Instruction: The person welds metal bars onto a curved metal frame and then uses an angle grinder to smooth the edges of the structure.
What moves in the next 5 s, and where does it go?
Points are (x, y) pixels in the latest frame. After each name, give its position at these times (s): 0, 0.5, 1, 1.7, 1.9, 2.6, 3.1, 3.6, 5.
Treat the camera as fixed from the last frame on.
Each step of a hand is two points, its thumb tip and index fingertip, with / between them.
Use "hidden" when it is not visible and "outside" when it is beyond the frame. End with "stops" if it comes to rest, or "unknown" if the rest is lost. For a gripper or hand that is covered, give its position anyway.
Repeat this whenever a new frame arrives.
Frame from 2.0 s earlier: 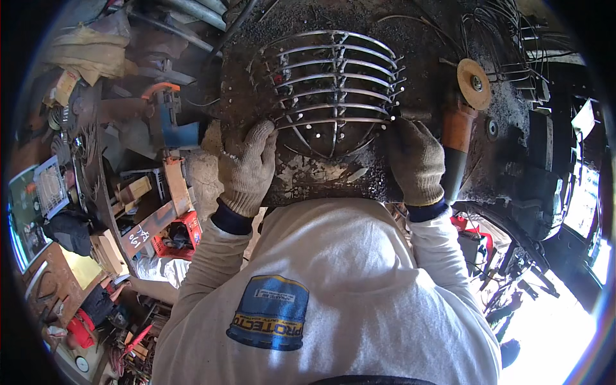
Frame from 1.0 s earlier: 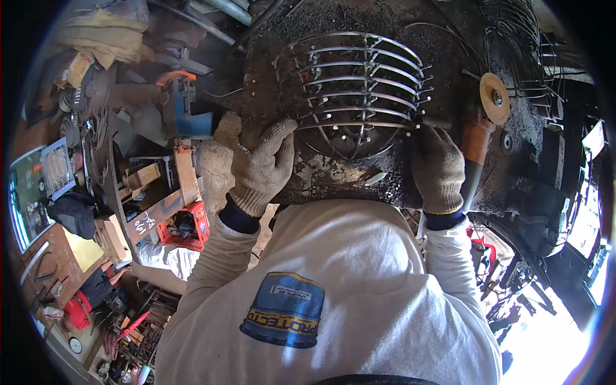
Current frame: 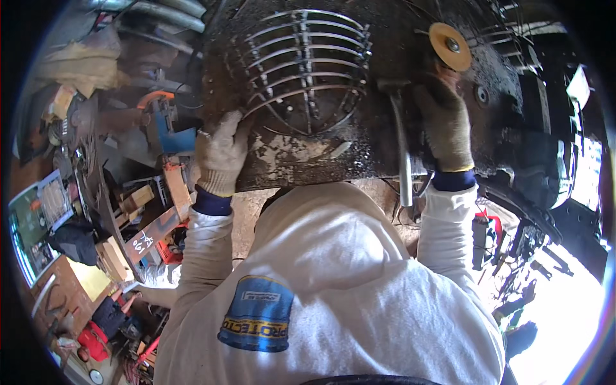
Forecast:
thin curved metal bar: (304, 90) (294, 81) (302, 84) (304, 85) (305, 86) (307, 89) (310, 87) (308, 87) (306, 83)
right hand: (413, 91)/(409, 82) (384, 96)/(387, 88) (364, 94)/(370, 88) (367, 93)/(371, 86) (373, 94)/(378, 86) (385, 95)/(387, 87) (421, 114)/(421, 104) (444, 141)/(445, 130) (514, 185)/(516, 194)

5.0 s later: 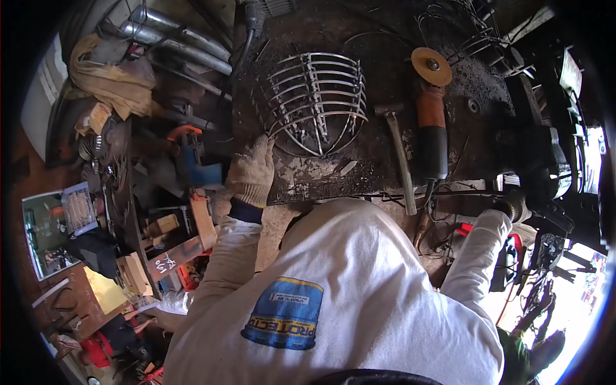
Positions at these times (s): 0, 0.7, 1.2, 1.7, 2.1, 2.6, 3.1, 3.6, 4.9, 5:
black welding electrode holder with rod: hidden hidden (562, 217) (563, 193) (508, 163) (474, 143) (489, 108) (464, 95) (436, 94) (436, 94)
right hand: (523, 191)/(526, 200) (537, 197)/(542, 207) (555, 216)/(563, 216) (523, 216)/(530, 201) (500, 197)/(486, 193) (483, 176)/(468, 172) (505, 151)/(493, 122) (488, 126)/(474, 96) (466, 125)/(452, 93) (465, 124)/(451, 92)

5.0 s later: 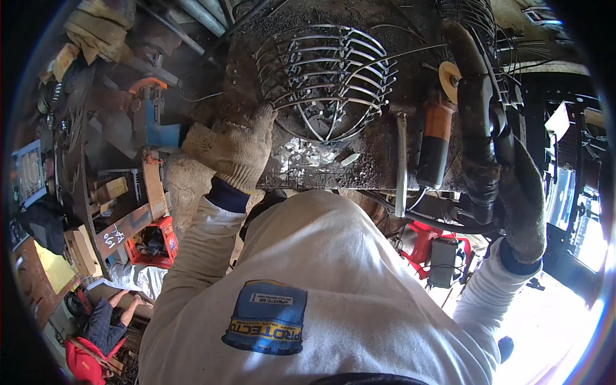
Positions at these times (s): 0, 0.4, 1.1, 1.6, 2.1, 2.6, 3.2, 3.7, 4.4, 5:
black welding electrode holder with rod: (478, 125) (476, 123) (475, 127) (469, 136) (466, 151) (500, 156) (472, 165) (468, 165) (464, 162) (460, 161)
right hand: (502, 165)/(487, 126) (502, 167)/(485, 126) (505, 169)/(485, 127) (492, 185)/(483, 143) (485, 193)/(482, 153) (506, 192)/(489, 172) (477, 205)/(469, 169) (473, 207)/(469, 169) (469, 208)/(466, 168) (463, 211)/(464, 170)

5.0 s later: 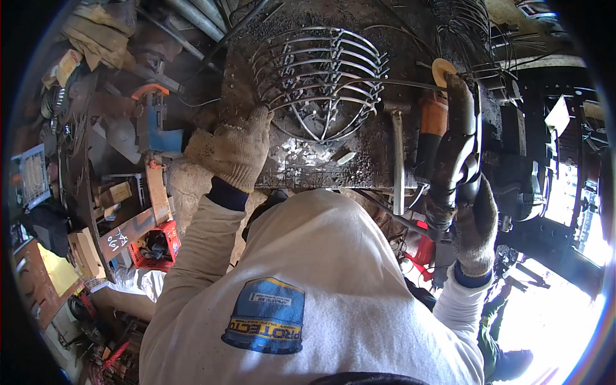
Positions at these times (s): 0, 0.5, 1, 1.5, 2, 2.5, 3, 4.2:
black welding electrode holder with rod: (455, 155) (450, 158) (446, 166) (438, 173) (434, 183) (493, 163) (448, 95) (435, 123)
right hand: (460, 205)/(460, 164) (456, 206)/(455, 167) (449, 214)/(452, 174) (438, 216)/(444, 182) (430, 221)/(440, 187) (468, 195)/(471, 171) (447, 128)/(447, 121) (423, 156)/(434, 149)

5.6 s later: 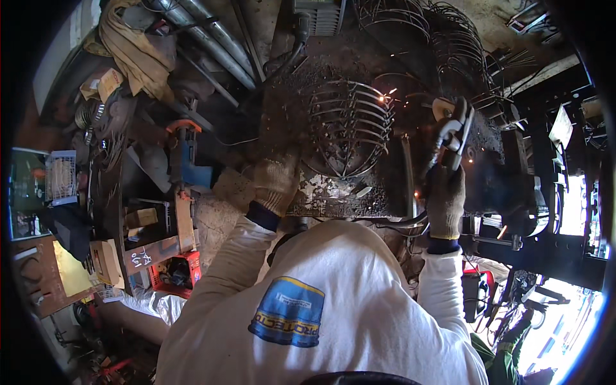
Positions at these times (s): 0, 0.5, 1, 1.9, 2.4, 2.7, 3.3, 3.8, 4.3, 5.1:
black welding electrode holder with rod: (449, 140) (437, 128) (450, 147) (474, 187) (462, 185) (472, 181) (481, 168) (480, 170) (477, 167) (472, 154)
right hand: (440, 164)/(439, 161) (430, 158)/(439, 150) (425, 170)/(434, 158) (465, 216)/(460, 192) (458, 220)/(456, 194) (471, 216)/(471, 188) (486, 207)/(485, 178) (483, 206)/(482, 177) (482, 205)/(482, 176) (483, 185)/(475, 161)

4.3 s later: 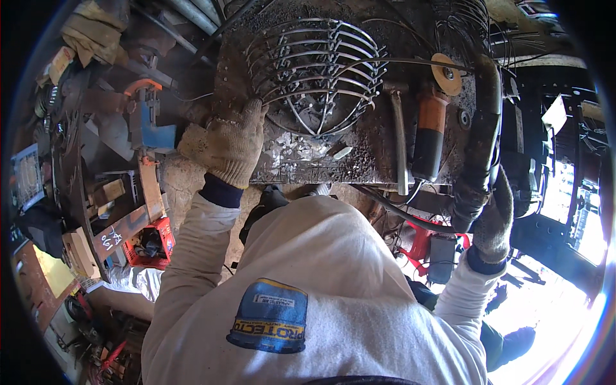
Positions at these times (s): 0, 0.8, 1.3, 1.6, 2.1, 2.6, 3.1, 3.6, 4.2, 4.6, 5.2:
black welding electrode holder with rod: (482, 142) (484, 129) (485, 112) (489, 111) (480, 104) (473, 103) (466, 97) (496, 99) (467, 98) (461, 99) (460, 104)
right hand: (484, 187)/(485, 153) (494, 170)/(484, 137) (506, 160)/(484, 125) (508, 155)/(488, 126) (511, 144)/(486, 117) (503, 142)/(478, 113) (498, 140)/(474, 107) (521, 130)/(494, 99) (501, 150)/(478, 109) (497, 147)/(475, 108) (492, 147)/(474, 106)

